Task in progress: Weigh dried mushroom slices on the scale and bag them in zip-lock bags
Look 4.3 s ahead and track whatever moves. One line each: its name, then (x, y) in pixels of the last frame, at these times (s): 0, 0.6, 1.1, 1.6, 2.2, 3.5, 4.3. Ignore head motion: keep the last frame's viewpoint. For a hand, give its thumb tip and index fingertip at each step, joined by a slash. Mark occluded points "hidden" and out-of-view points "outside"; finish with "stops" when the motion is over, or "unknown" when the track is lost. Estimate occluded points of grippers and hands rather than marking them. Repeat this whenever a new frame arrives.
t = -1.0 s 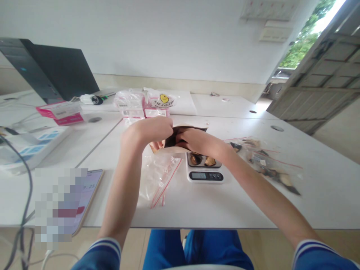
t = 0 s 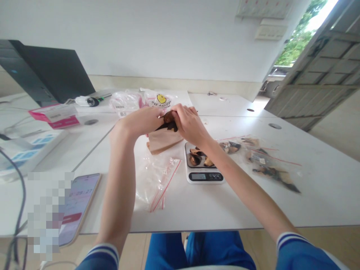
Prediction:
brown paper pouch: (165, 135) (166, 129) (166, 124) (163, 123) stops
brown dried mushroom slice: (170, 119) (178, 89) (213, 138) (227, 156) (228, 157) hidden hidden
small dark mushroom piece: hidden hidden hidden hidden (214, 202) (206, 200) (240, 158)
left hand: (164, 119)/(163, 128) (162, 104)/(166, 100) (163, 91)/(170, 90) (180, 149)/(183, 149) (204, 198)/(212, 201) (204, 203)/(205, 194) (161, 183)/(164, 175)
right hand: (175, 113)/(169, 116) (179, 89)/(173, 85) (214, 135)/(215, 140) (229, 154)/(229, 157) (229, 156)/(230, 156) (210, 202)/(207, 200) (245, 156)/(241, 153)

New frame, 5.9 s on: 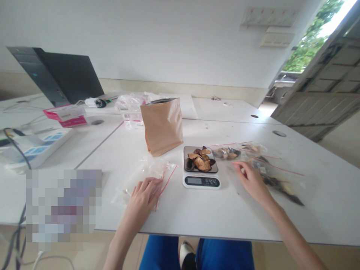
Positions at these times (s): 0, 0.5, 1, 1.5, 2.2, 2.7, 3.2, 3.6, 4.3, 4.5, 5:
right hand: (235, 166)/(232, 166) (237, 176)/(236, 172) (242, 178)/(239, 170) (218, 171)/(215, 162) (189, 170)/(187, 163) (196, 161)/(190, 155) (193, 150)/(190, 147) (195, 152)/(197, 153) (206, 151)/(203, 148) (208, 152)/(205, 148) (239, 173)/(234, 165)

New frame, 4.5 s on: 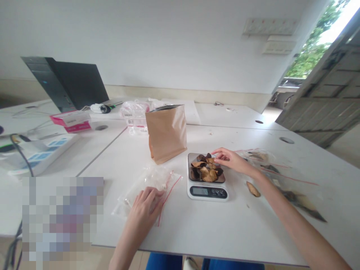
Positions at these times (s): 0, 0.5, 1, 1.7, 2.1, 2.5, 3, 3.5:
narrow tan mushroom slice: (253, 189) (253, 189) (251, 182) (247, 174) hidden hidden hidden hidden
right hand: (213, 160)/(211, 156) (248, 184)/(242, 175) (254, 200)/(250, 183) (253, 175)/(247, 170) (235, 175)/(231, 167) (246, 203)/(237, 191) (244, 202)/(238, 191) (255, 183)/(248, 174)

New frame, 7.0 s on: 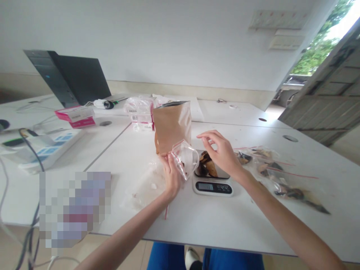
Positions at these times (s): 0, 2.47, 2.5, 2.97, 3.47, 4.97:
clear zip-lock bag with red seal: (184, 160) hidden hidden (177, 159) (178, 163) (189, 170)
bunch of dried mushroom slices: (207, 166) (179, 155) (179, 155) (175, 159) (176, 161) (187, 169)
dark curled mushroom slice: hidden (217, 159) (217, 159) (217, 159) (217, 159) (202, 156)
right hand: (201, 141)/(195, 140) (173, 138)/(174, 139) (173, 139)/(174, 139) (173, 138)/(173, 140) (172, 168)/(168, 161) (193, 167)/(186, 155)

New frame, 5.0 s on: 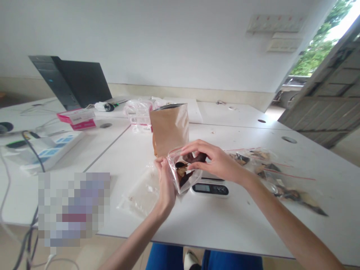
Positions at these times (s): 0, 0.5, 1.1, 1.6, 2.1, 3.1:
clear zip-lock bag with red seal: (184, 171) (189, 179) (194, 179) (202, 189) (205, 196) (202, 202)
bunch of dried mushroom slices: (182, 170) (189, 178) (196, 185) (203, 196) (206, 204) (203, 206)
left hand: (169, 157)/(168, 162) (170, 167)/(172, 170) (171, 174)/(173, 170) (179, 172)/(186, 168) (179, 172)/(183, 178) (176, 182)/(179, 183)
right hand: (187, 168)/(180, 156) (188, 164)/(179, 164) (205, 179)/(200, 178) (226, 179)/(213, 171) (233, 178)/(221, 187) (228, 190)/(223, 192)

